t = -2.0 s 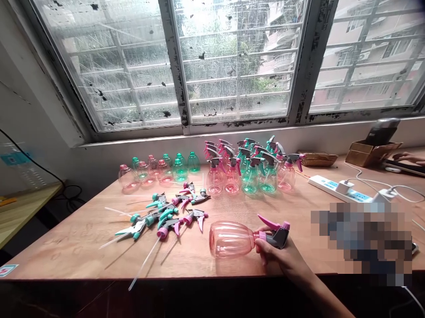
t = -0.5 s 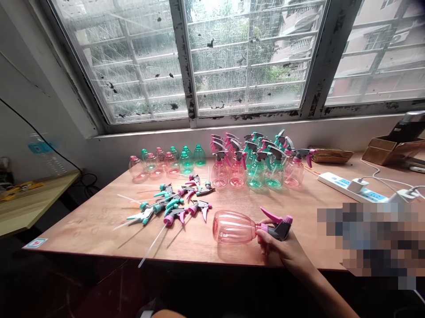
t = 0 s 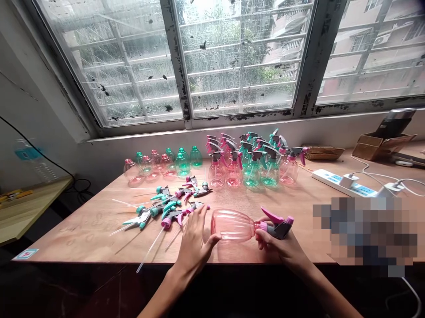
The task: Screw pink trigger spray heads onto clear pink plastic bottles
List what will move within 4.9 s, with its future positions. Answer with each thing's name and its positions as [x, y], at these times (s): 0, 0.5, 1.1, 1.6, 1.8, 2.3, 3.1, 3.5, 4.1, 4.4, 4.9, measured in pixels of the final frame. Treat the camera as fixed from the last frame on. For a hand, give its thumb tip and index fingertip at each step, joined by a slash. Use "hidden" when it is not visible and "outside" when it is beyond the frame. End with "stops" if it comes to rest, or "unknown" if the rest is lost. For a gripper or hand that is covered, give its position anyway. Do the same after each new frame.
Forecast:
left hand: [222, 231]/[212, 204] [222, 247]/[213, 210] [221, 246]/[211, 209] [220, 246]/[210, 209] [223, 251]/[209, 208] stops

